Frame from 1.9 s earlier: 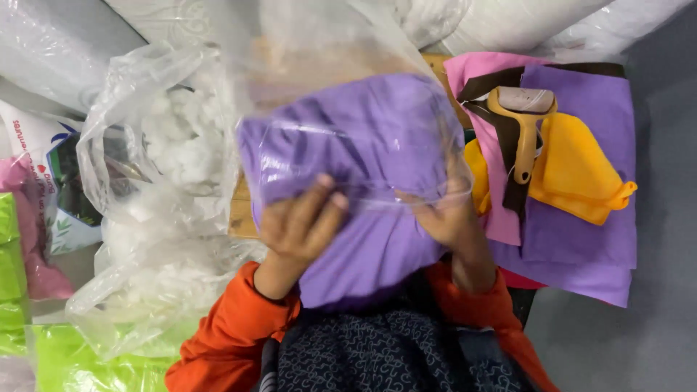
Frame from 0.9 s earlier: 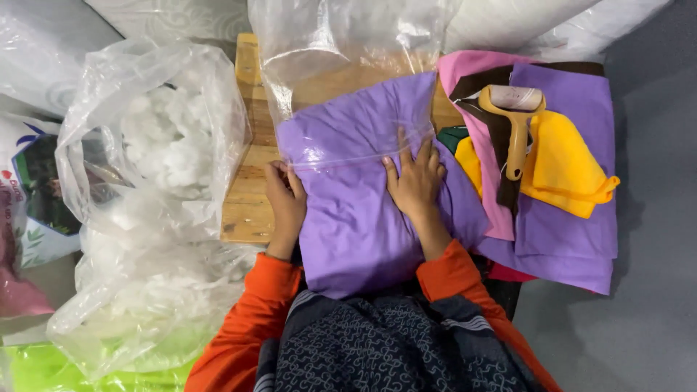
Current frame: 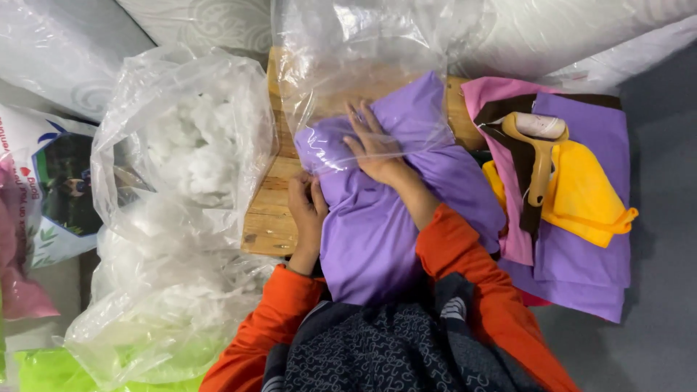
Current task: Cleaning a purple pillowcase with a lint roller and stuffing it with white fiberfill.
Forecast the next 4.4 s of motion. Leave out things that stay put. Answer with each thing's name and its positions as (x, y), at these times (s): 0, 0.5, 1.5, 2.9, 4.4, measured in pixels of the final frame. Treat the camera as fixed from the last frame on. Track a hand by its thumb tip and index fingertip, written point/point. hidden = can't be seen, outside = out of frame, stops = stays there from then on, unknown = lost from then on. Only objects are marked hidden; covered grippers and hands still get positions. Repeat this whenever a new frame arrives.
stuffed purple pillow: (387, 191) (423, 177) (386, 187) (393, 178) (365, 117)
clear plastic zip bag: (368, 71) (419, 97) (368, 76) (386, 83) (364, 114)
left hand: (314, 178)/(314, 177) (348, 214)/(347, 214) (437, 154)/(451, 145) (366, 180)/(333, 150) (374, 237)/(373, 232)
right hand: (345, 140)/(343, 106) (425, 120)/(453, 109) (378, 137)/(378, 111) (342, 141)/(377, 97) (306, 84)/(359, 29)

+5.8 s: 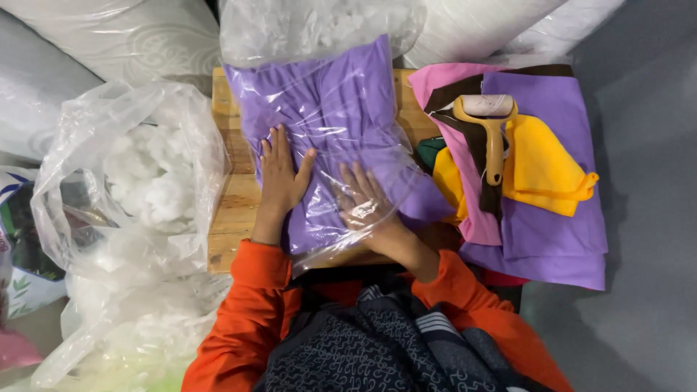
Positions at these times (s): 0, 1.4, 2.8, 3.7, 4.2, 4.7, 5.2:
stuffed purple pillow: (329, 150) (343, 160) (340, 152) (344, 159) (444, 127) (333, 146) (335, 170)
clear plastic zip bag: (327, 150) (344, 171) (341, 158) (345, 165) (448, 143) (333, 155) (335, 175)
left hand: (317, 154)/(281, 127) (420, 308)/(421, 264) (336, 181)/(305, 146) (270, 195)/(281, 192) (328, 197)/(320, 172) (283, 176)/(249, 145) (330, 188)/(293, 151)
right hand: (345, 208)/(331, 187) (454, 219)/(451, 186) (360, 183)/(367, 149) (428, 180)/(416, 167) (453, 195)/(445, 105) (380, 134)/(396, 96) (350, 163)/(352, 131)

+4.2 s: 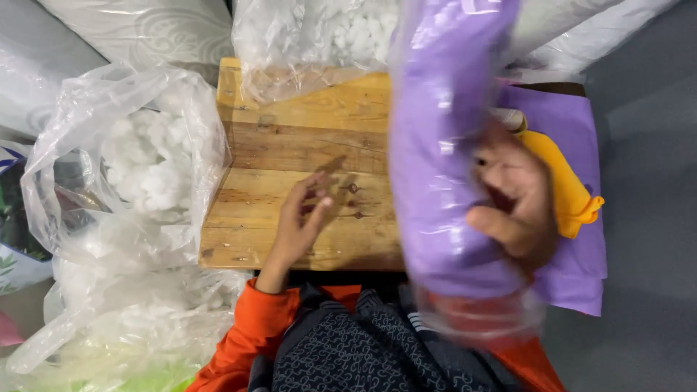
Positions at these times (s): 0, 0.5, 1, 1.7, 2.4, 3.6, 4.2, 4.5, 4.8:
stuffed purple pillow: (452, 142) (336, 149) (336, 172) (332, 168) (331, 173) (327, 187) (323, 181) (323, 170) (318, 161)
clear plastic zip bag: (455, 158) (336, 158) (336, 178) (332, 174) (330, 179) (329, 194) (326, 189) (325, 177) (320, 168)
yellow wiping cloth: (566, 185) (566, 185) (566, 185) (566, 185) (566, 185) (550, 184) (338, 214) (331, 217) (323, 158)
left hand: (327, 201)/(321, 174) (283, 176)/(250, 141) (330, 191)/(295, 150) (330, 119)/(316, 89) (327, 142)/(315, 106) (346, 255)/(323, 215) (348, 269)/(288, 215) (339, 253)/(278, 212) (344, 246)/(282, 202)
right hand: (456, 213)/(456, 119) (386, 141)/(405, 104) (352, 167)/(357, 134) (335, 124)/(340, 95) (342, 140)/(345, 108) (558, 196)/(606, 189) (353, 272)/(345, 237) (314, 247)/(296, 225) (319, 170)/(300, 155)

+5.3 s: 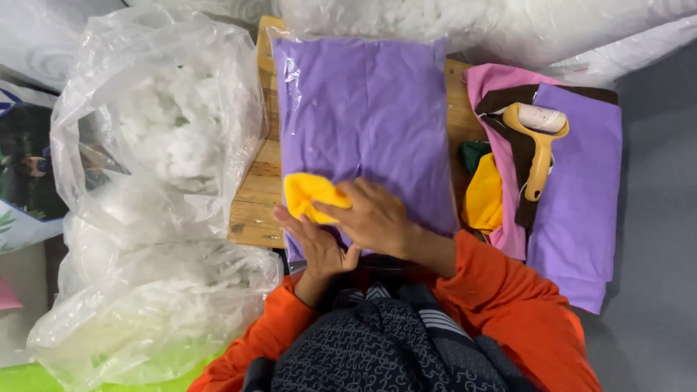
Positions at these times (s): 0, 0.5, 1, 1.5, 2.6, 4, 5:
stuffed purple pillow: (365, 144) (359, 142) (358, 144) (364, 142) (369, 147) (391, 154) (389, 148)
clear plastic zip bag: (365, 151) (359, 149) (359, 153) (365, 151) (369, 158) (390, 165) (388, 157)
yellow wiping cloth: (325, 201) (402, 54) (332, 46) (334, 162) (457, 205) (389, 157) (435, 54)
left hand: (366, 241)/(305, 213) (369, 235)/(321, 206) (369, 237)/(323, 196) (381, 227)/(327, 171) (325, 240)/(275, 197) (395, 231)/(345, 174) (395, 233)/(341, 176)
right hand: (334, 204)/(320, 182) (386, 70)/(388, 44) (329, 64)/(319, 41) (341, 173)/(336, 158) (447, 189)/(458, 167) (393, 170)/(384, 150) (424, 67)/(425, 44)

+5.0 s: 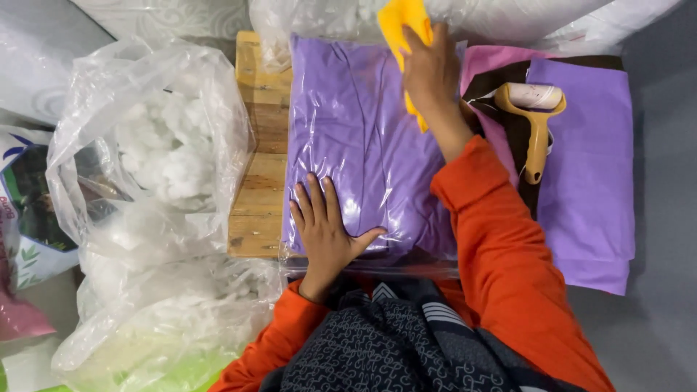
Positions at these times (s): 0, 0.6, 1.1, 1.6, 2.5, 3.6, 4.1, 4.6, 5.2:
stuffed purple pillow: (372, 147) (372, 144) (374, 145) (375, 145) (379, 150) (373, 161) (367, 160) (367, 151) (374, 153)
yellow wiping cloth: (408, 46) (392, 37) (386, 111) (353, 203) (580, 185) (587, 196) stops
left hand: (387, 231)/(325, 180) (388, 232)/(325, 178) (388, 230)/(326, 178) (388, 230)/(329, 178) (309, 263)/(272, 216) (369, 201)/(366, 167) (379, 172)/(375, 129) (371, 126)/(366, 89) (330, 148)/(293, 127)
right hand: (401, 60)/(399, 36) (385, 45)/(384, 22) (400, 119)/(389, 102) (371, 211)/(368, 193) (558, 215)/(571, 199) (369, 198)/(367, 167) (392, 168)/(383, 133) (374, 129)/(372, 100) (417, 150)/(429, 115)

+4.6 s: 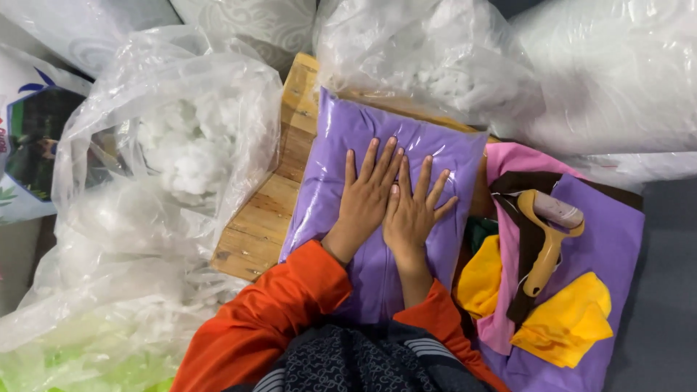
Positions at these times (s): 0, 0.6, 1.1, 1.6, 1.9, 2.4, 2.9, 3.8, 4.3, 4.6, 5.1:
stuffed purple pillow: (383, 207) (389, 213) (292, 286) outside outside outside stops
clear plastic zip bag: (383, 211) (391, 217) (297, 294) outside outside outside stops
yellow wiping cloth: (566, 322) (566, 322) (566, 322) (566, 322) (566, 322) (566, 322) (566, 322) (563, 313) (570, 315) (569, 315) (607, 349)
lint roller with tan handle: (551, 234) (551, 234) (551, 234) (551, 234) (551, 234) (551, 234) (551, 234) (633, 280) (647, 313) (643, 311) outside
flat purple pillowcase: (583, 278) (583, 278) (583, 278) (583, 278) (583, 278) (583, 278) (583, 278) (583, 278) (583, 278) (583, 278) (603, 308)
left hand: (396, 186)/(403, 152) (350, 195)/(321, 163) (181, 384)/(134, 330) outside outside outside (436, 325)/(451, 308) (537, 307)/(553, 302) (551, 272)/(548, 272) (567, 293)/(550, 275) (560, 278)/(568, 267)
right hand: (398, 190)/(405, 162) (432, 226)/(455, 198) (421, 373)/(442, 303) outside outside outside (545, 368)/(560, 356) (585, 298)/(593, 308) (556, 296)/(594, 323) (563, 303)/(587, 324) (630, 375)/outside

